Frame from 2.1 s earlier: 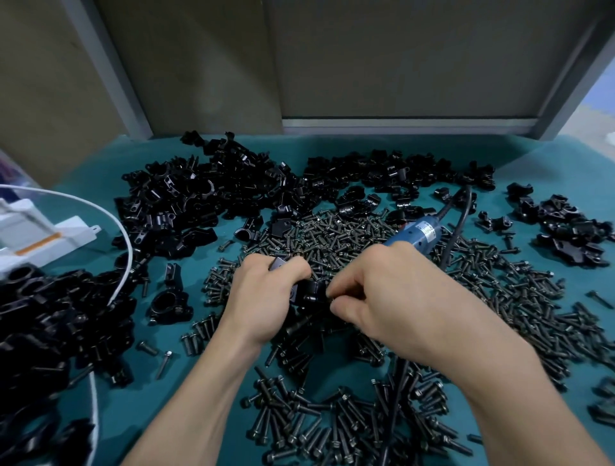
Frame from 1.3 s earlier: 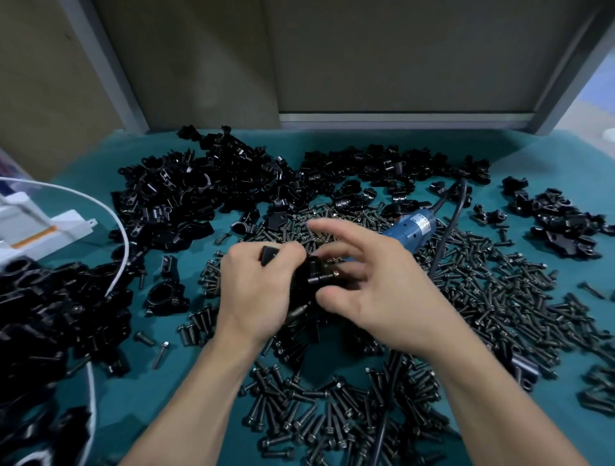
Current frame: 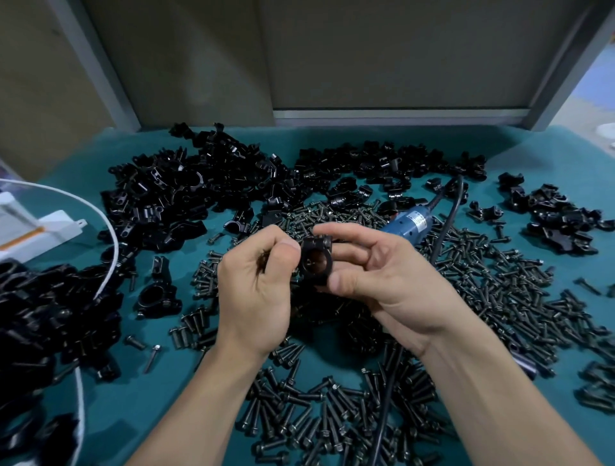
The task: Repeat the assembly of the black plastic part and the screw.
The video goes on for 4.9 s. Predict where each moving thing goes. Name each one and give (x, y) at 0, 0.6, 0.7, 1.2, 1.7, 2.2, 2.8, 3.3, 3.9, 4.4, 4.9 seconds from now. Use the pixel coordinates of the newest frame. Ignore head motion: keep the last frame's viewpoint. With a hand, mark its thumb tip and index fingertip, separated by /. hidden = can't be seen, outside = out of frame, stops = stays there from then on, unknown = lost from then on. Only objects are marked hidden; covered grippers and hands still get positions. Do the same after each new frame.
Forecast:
black plastic ring clamp: (311, 261) (333, 255) (333, 256) (324, 261) (314, 249) (330, 253) (316, 258) (299, 252) (291, 257) (313, 229) (298, 234)
left hand: (287, 239)/(293, 271) (357, 273)/(342, 234) (351, 268)/(339, 233) (328, 253)/(331, 227) (335, 273)/(313, 224) (317, 250)/(311, 217) (320, 299)/(351, 255) (300, 289)/(335, 233) (266, 275)/(314, 255) (304, 234)/(298, 216) (289, 234)/(306, 219)
right hand: (330, 290)/(316, 234) (348, 230)/(355, 221) (346, 227)/(348, 228) (348, 230)/(342, 226) (328, 260)/(325, 231) (341, 239)/(321, 234) (315, 263)/(304, 228) (322, 272)/(325, 256) (309, 283)/(301, 283) (329, 252)/(328, 230) (309, 257)/(317, 238)

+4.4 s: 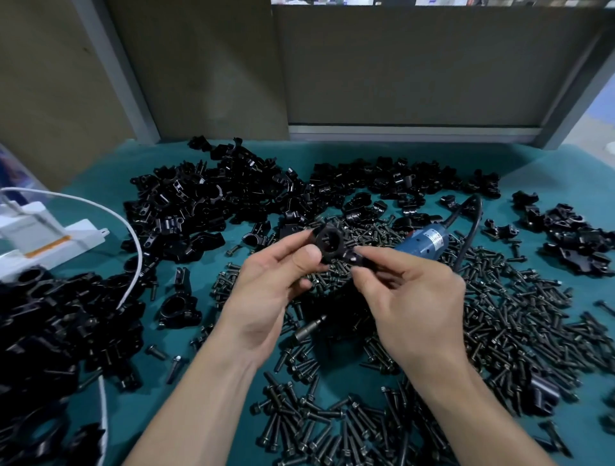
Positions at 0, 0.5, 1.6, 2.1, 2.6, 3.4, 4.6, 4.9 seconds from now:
black plastic ring clamp: (334, 246) (320, 251) (301, 269) (302, 270) (290, 260) (330, 280) (327, 278) (329, 284)
blue corded electric screwdriver: (417, 247) (417, 247) (384, 271) (383, 270) (383, 271) (389, 263) (445, 283) (442, 288)
left hand: (328, 251)/(319, 232) (311, 250)/(327, 235) (308, 257)/(319, 237) (310, 263)/(315, 245) (312, 273)/(295, 211) (361, 326)/(360, 284) (350, 292)/(353, 257) (349, 299)/(358, 266)
right hand: (349, 268)/(351, 247) (331, 273)/(340, 254) (403, 252)/(433, 239) (407, 256)/(433, 240) (440, 275)/(436, 259) (437, 278)/(425, 262) (469, 217)/(435, 235) (483, 215)/(432, 245)

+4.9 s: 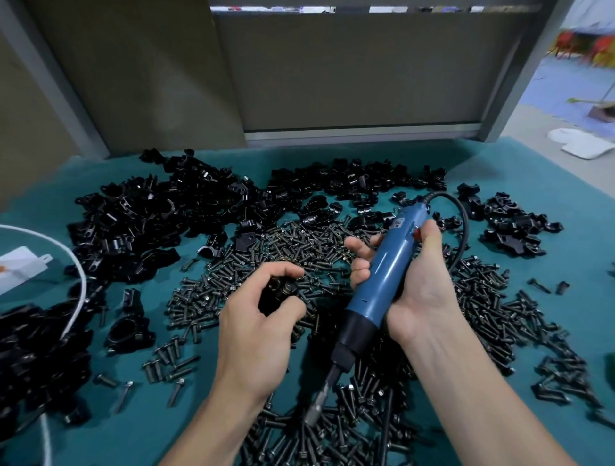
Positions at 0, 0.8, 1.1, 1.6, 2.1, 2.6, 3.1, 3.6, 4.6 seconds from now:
black plastic ring clamp: (278, 292) (268, 276) (265, 284) (251, 274) (285, 307) (286, 313) (281, 303) stops
blue corded electric screwdriver: (381, 285) (385, 272) (403, 215) (391, 213) (418, 262) (423, 263) (415, 264) (409, 266) (419, 260)
left hand: (298, 304)/(306, 271) (279, 289)/(277, 272) (255, 273)/(277, 274) (265, 266)/(267, 250) (288, 276)/(275, 308) (288, 278)/(277, 305) (284, 280)/(278, 310) (310, 300)/(289, 310) (279, 275)/(282, 313)
right hand: (419, 212)/(376, 244) (389, 213)/(387, 221) (377, 199)/(395, 180) (345, 227)/(365, 206) (410, 235)/(420, 236) (411, 235)/(424, 236) (402, 237)/(416, 238) (402, 237)/(413, 239) (409, 232)/(426, 224)

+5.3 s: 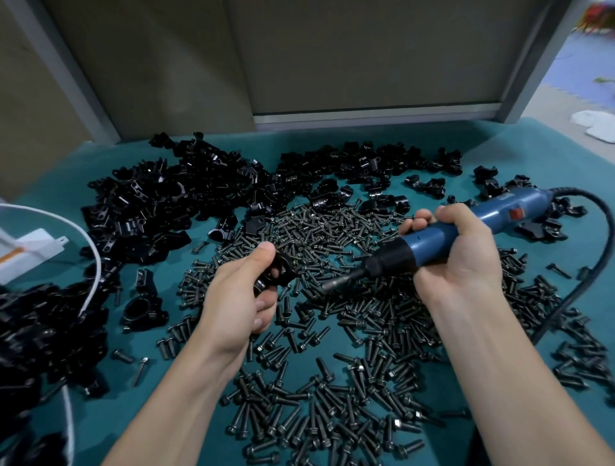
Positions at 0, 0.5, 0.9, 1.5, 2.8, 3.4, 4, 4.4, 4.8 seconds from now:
black plastic ring clamp: (276, 273) (268, 264) (268, 269) (259, 261) (200, 249) (190, 247) (189, 247) (194, 248) (220, 255)
blue corded electric screwdriver: (437, 240) (372, 245) (378, 265) stops
left hand: (265, 243)/(269, 282) (255, 234)/(270, 265) (264, 236)/(264, 275) (250, 237)/(252, 271) (185, 229)/(196, 257) (173, 229)/(186, 258) (173, 228)/(187, 255) (179, 228)/(190, 260) (210, 231)/(212, 265)
right hand: (422, 214)/(441, 205) (355, 225)/(385, 232) (316, 240)/(310, 230) (323, 250)/(311, 241) (288, 289)/(287, 289) (276, 280)/(252, 287) (274, 305)/(272, 298) (266, 303)/(271, 294) (290, 243)/(283, 235)

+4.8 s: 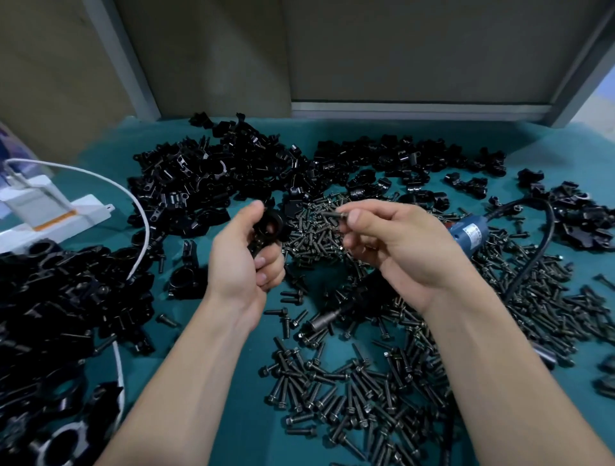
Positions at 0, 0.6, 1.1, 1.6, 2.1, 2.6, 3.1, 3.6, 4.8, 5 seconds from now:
black plastic ring clamp: (268, 231) (312, 245) (260, 224) (263, 227) (283, 234) (280, 232) (283, 234) (293, 235) (286, 234) (288, 234)
blue corded electric screwdriver: (465, 237) (465, 237) (465, 237) (465, 237) (441, 292) (496, 237) stops
dark metal screw: (335, 214) (346, 241) hidden hidden hidden hidden hidden hidden hidden hidden
left hand: (260, 207)/(260, 239) (310, 223)/(302, 252) (247, 204)/(255, 236) (254, 204)/(258, 235) (275, 211)/(279, 242) (270, 210)/(278, 239) (276, 213)/(280, 242) (287, 214)/(282, 244) stops
right hand: (340, 225)/(335, 216) (354, 239)/(356, 224) (347, 258)/(333, 257) (383, 243)/(355, 246) (408, 277)/(388, 270) (363, 248)/(345, 249) (351, 252)/(340, 256) (365, 222)/(362, 220) (345, 249)/(344, 245) (345, 231)/(336, 241)

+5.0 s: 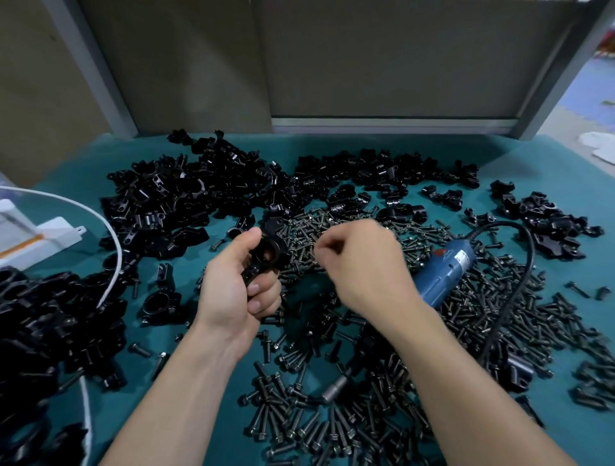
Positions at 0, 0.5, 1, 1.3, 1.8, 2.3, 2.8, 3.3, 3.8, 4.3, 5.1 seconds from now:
black plastic ring clamp: (265, 257) (287, 266) (292, 266) (295, 268) (301, 273) (304, 274) (305, 273) (313, 268) (309, 267) (315, 270) (320, 270)
dark metal screw: hidden (336, 261) (332, 266) (329, 264) (329, 268) (329, 272) (329, 276) (332, 270) (334, 264) hidden hidden
left hand: (259, 234)/(257, 266) (280, 242)/(276, 274) (285, 239)/(294, 274) (290, 240)/(301, 272) (299, 246)/(301, 279) (298, 249)/(300, 280) (305, 249)/(304, 282) (347, 282)/(336, 284) (340, 289)/(334, 268) (344, 290)/(338, 278) (346, 290)/(341, 283)
right hand: (324, 250)/(315, 260) (339, 277)/(339, 256) (334, 263)/(337, 255) (335, 264)/(337, 257) (322, 270)/(329, 277) (324, 268)/(332, 284) (333, 283)/(334, 280) (335, 267)/(345, 289) (342, 265)/(341, 272) (337, 254)/(355, 290) (345, 263)/(349, 274)

